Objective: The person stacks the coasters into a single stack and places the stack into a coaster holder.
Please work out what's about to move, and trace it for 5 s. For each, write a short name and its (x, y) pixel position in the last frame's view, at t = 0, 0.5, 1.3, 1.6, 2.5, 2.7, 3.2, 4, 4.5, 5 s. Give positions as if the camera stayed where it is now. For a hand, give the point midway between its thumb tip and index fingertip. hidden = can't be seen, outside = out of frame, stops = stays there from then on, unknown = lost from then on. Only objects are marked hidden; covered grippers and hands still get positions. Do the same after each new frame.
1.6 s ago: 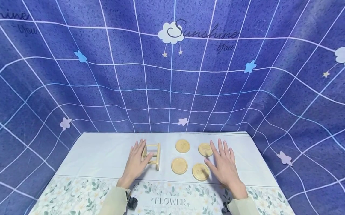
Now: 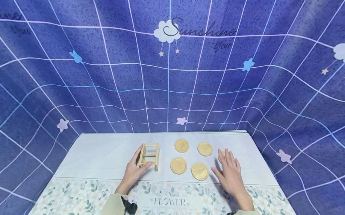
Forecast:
right hand: (212, 158) (214, 162) (220, 167) (221, 169) (219, 177) stops

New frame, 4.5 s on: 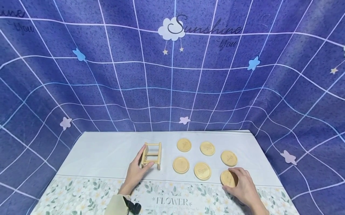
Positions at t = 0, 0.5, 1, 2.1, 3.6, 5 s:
round wooden coaster: (229, 178) (228, 177) (225, 175) (218, 172) (210, 171) (203, 170)
right hand: (221, 178) (220, 177) (218, 174) (211, 171) (203, 171) (197, 169)

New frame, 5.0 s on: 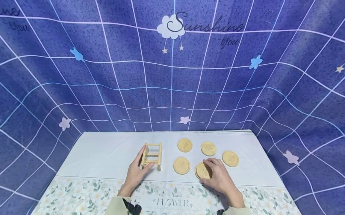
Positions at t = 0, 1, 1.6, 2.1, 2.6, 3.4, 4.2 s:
right hand: (198, 170) (197, 170) (197, 170) (196, 168) (193, 165) (186, 166) (180, 166)

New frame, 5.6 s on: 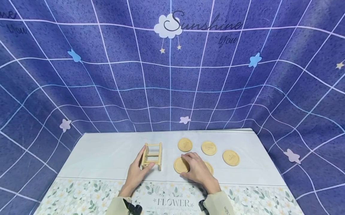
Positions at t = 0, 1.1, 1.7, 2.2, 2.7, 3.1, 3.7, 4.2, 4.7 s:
round wooden coaster: (182, 165) (182, 166) (181, 167) (182, 167) (184, 166) (186, 166) (191, 166) (197, 165) (201, 165)
right hand: (177, 165) (177, 166) (177, 166) (177, 165) (179, 165) (182, 165) (187, 165) (192, 164) (196, 164)

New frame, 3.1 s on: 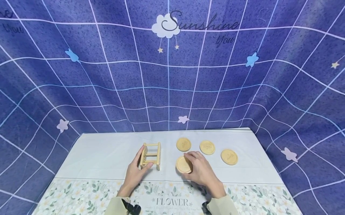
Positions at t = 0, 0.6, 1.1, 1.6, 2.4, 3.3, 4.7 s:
round wooden coaster: (184, 165) (189, 165) (195, 164) (199, 164) (203, 166) stops
right hand: (180, 164) (185, 164) (191, 163) (194, 163) (198, 165) (198, 167) (203, 158)

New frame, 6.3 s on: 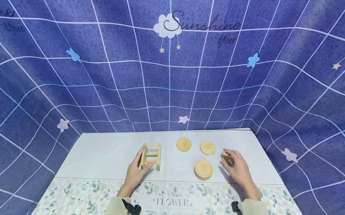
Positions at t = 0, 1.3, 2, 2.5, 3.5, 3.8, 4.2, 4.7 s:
right hand: (218, 156) (223, 155) (224, 154) (226, 154) (226, 156) stops

